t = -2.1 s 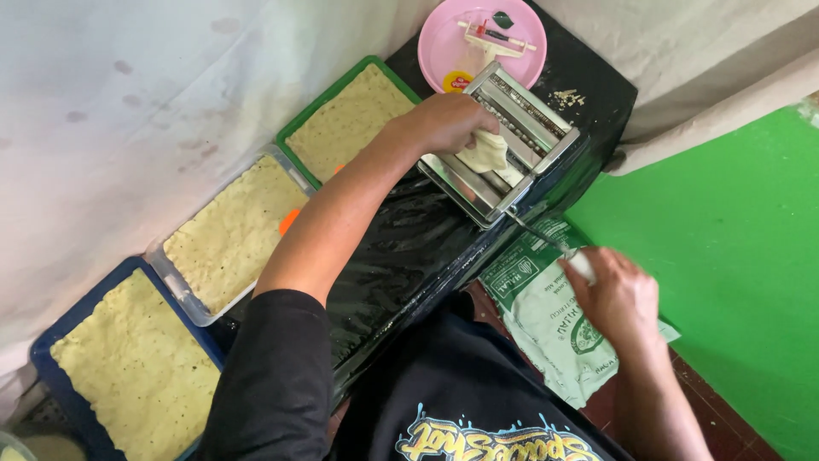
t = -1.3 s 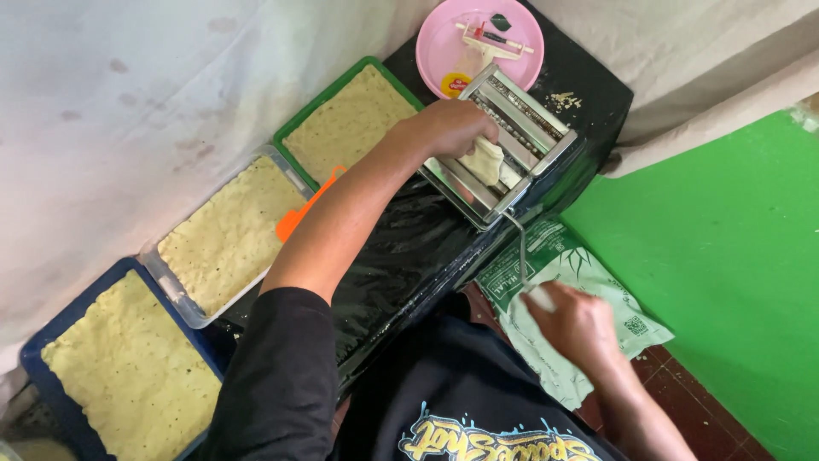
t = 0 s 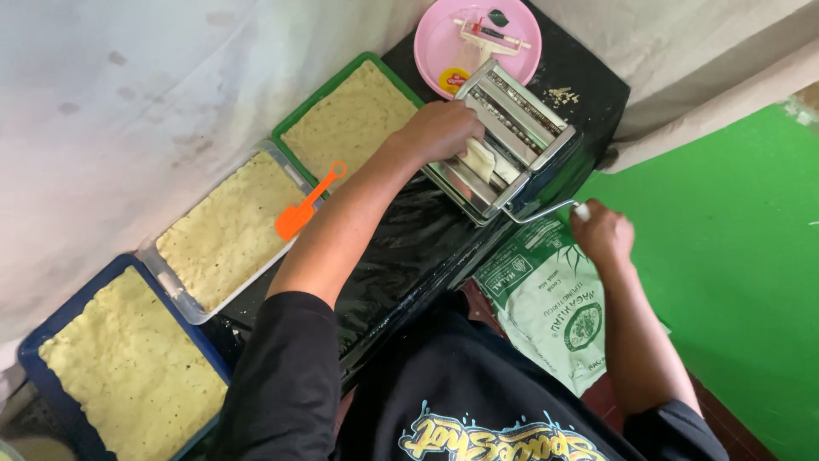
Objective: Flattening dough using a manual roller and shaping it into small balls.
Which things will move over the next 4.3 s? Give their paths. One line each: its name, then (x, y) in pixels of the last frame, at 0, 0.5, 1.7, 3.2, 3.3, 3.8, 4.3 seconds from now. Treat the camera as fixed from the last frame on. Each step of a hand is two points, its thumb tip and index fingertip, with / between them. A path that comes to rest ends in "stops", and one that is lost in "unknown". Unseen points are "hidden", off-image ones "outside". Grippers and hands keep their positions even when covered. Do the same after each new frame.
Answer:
small piece of dough: (479, 159) (475, 160) (461, 156) (432, 191) (431, 194) (422, 203) (422, 202)
pasta roller crank with white grip: (581, 211) (517, 301) (578, 256) (530, 244) (541, 255) stops
left hand: (458, 152)/(474, 144) (452, 154)/(467, 148) (417, 165)/(447, 159) (419, 210)/(409, 194) (413, 215)/(406, 200) (394, 231)/(392, 220) (394, 227)/(391, 216)
right hand: (573, 210)/(584, 211) (504, 306)/(516, 299) (558, 252)/(575, 246) (514, 250)/(534, 226) (501, 247)/(504, 232) (442, 181)/(451, 164) (441, 181)/(448, 173)

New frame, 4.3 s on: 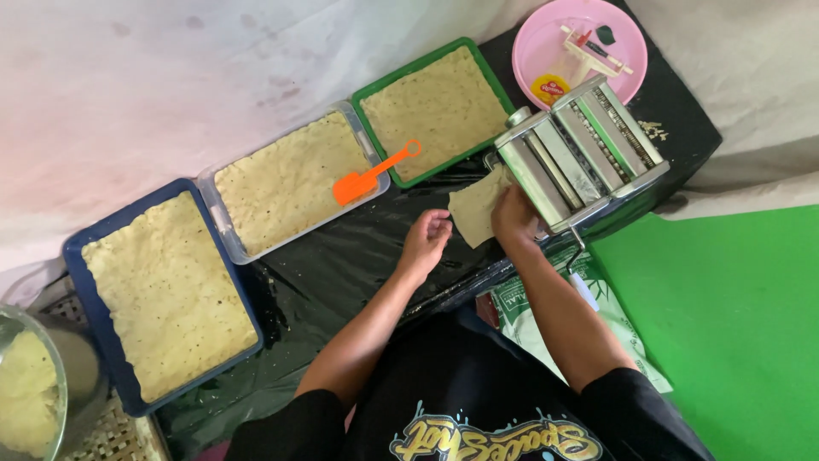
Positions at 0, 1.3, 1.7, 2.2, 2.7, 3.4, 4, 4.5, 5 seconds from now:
small piece of dough: (477, 207) (477, 219) (470, 224) (455, 241) (458, 255) (449, 271) (452, 261) (452, 255) (468, 265)
left hand: (450, 227)/(448, 215) (456, 214)/(470, 206) (446, 227)/(463, 217) (438, 230)/(456, 220) (448, 258)/(463, 235) (446, 253)/(464, 255) (431, 251)/(464, 242) (459, 264)/(456, 236) (474, 282)/(476, 229)
right hand: (503, 192)/(512, 185) (483, 246)/(485, 224) (472, 255)/(472, 237) (457, 258)/(464, 232) (459, 252)/(464, 223) (459, 265)/(453, 240) (458, 272)/(454, 249) (475, 247)/(482, 213) (485, 232)/(461, 245)

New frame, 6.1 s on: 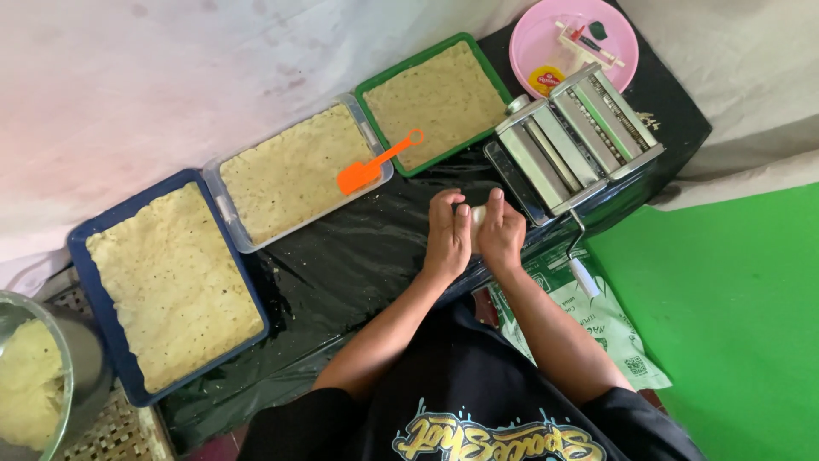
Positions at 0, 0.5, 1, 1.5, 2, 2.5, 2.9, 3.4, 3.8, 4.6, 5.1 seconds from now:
small piece of dough: (477, 227) (454, 222) (480, 220) (484, 228) (472, 224) (513, 203) (575, 148) (575, 147) (574, 148) (565, 152) (561, 154)
pasta roller crank with white grip: (582, 275) (582, 275) (582, 275) (582, 275) (582, 275) (582, 275) (572, 276) (572, 309) (652, 238) (675, 236) (549, 308)
left hand: (465, 207)/(462, 198) (438, 190)/(443, 202) (449, 202)/(462, 201) (486, 200)/(477, 197) (471, 238)/(467, 211) (496, 206)/(511, 185) (560, 144)/(576, 142) (567, 129)/(580, 137) (574, 132)/(581, 138) (574, 134)/(575, 136) (566, 137)/(562, 140)
right hand: (498, 192)/(481, 215) (476, 205)/(467, 203) (524, 180)/(500, 201) (511, 180)/(493, 206) (482, 209)/(486, 200) (539, 235)/(555, 204) (559, 280)/(581, 262) (555, 310)/(568, 299) (637, 228)/(654, 243) (659, 230)/(678, 239) (537, 311)/(554, 314)

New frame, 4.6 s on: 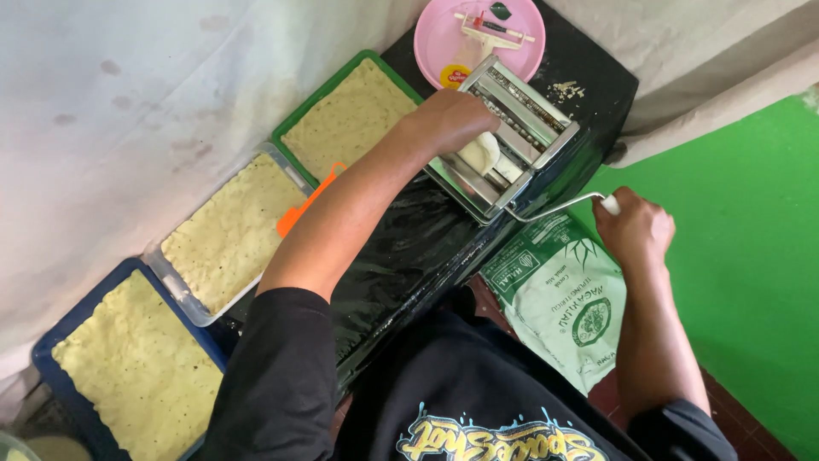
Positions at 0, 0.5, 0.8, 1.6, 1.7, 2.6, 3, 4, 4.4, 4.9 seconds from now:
small piece of dough: (480, 152) (478, 155) (474, 157) (457, 160) (457, 160) (437, 186) (433, 187) (424, 198) (419, 206) (421, 204)
pasta roller crank with white grip: (609, 204) (509, 304) (611, 221) (549, 279) (586, 243) (563, 265) (574, 205) (546, 232) (534, 289) (548, 235)
left hand: (482, 134)/(485, 135) (476, 138)/(475, 140) (462, 135)/(475, 122) (425, 172)/(442, 165) (425, 173)/(441, 165) (425, 192)/(421, 180) (418, 196)/(417, 183) (397, 213)/(397, 200) (389, 227)/(390, 212) (412, 224)/(403, 198)
right hand: (594, 201)/(615, 206) (498, 311)/(515, 308) (590, 217)/(605, 212) (533, 280)/(547, 272) (567, 242)/(584, 234) (547, 266)/(567, 260) (564, 205)/(576, 208) (534, 234)/(544, 238) (516, 293)/(532, 284) (534, 236)/(551, 232)

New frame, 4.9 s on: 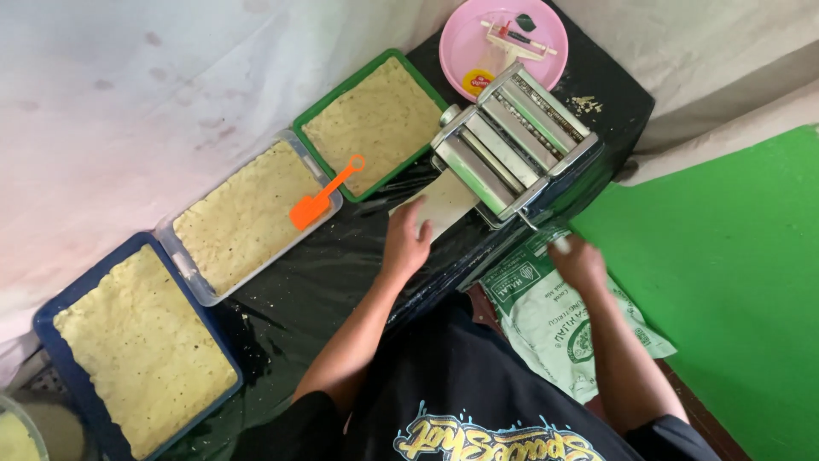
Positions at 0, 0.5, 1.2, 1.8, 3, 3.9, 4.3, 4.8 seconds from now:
small piece of dough: (439, 204) (420, 210) (415, 205) (443, 209) (385, 260) (336, 330) (332, 345) (310, 346)
pasta roller crank with white grip: (561, 245) (573, 295) (565, 246) (581, 262) stops
left hand: (428, 223)/(422, 195) (498, 202)/(501, 179) (464, 214)/(476, 196) (446, 220)/(453, 195) (377, 274)/(374, 234) (312, 325)/(329, 324) (301, 347)/(298, 329) (292, 338)/(297, 330)
right hand: (548, 244)/(565, 242) (552, 298)/(572, 295) (546, 260)/(570, 239) (466, 240)/(466, 222) (395, 278)/(384, 251) (325, 307)/(331, 315) (317, 315)/(332, 318) (290, 335)/(298, 323)

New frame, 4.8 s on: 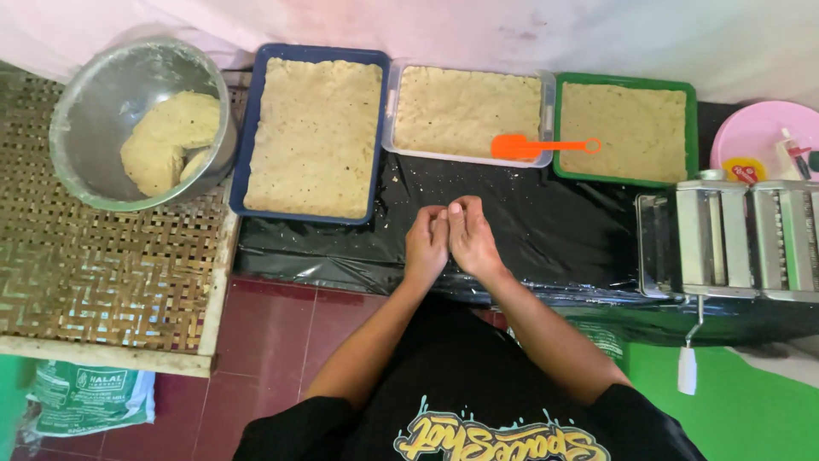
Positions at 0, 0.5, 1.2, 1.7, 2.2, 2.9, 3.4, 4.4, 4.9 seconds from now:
small piece of dough: (448, 230) (443, 222) (435, 219) (448, 218) (453, 218) (446, 211) (433, 221) (411, 206) (402, 203)
small torn lump of dough: hidden hidden hidden hidden hidden hidden hidden (470, 213) (486, 217)
left hand: (443, 213)/(443, 212) (431, 204)/(433, 196) (437, 237)/(436, 197) (440, 236)/(444, 202) (447, 228)/(448, 209) (445, 224)/(441, 197) (422, 219)/(420, 212) (407, 184)/(418, 198) (400, 187)/(412, 173)
right hand: (452, 208)/(456, 207) (456, 194)/(455, 208) (430, 244)/(430, 181) (444, 234)/(446, 195) (456, 235)/(456, 211) (451, 224)/(445, 196) (436, 227)/(436, 213) (486, 187)/(464, 203) (490, 194)/(490, 185)

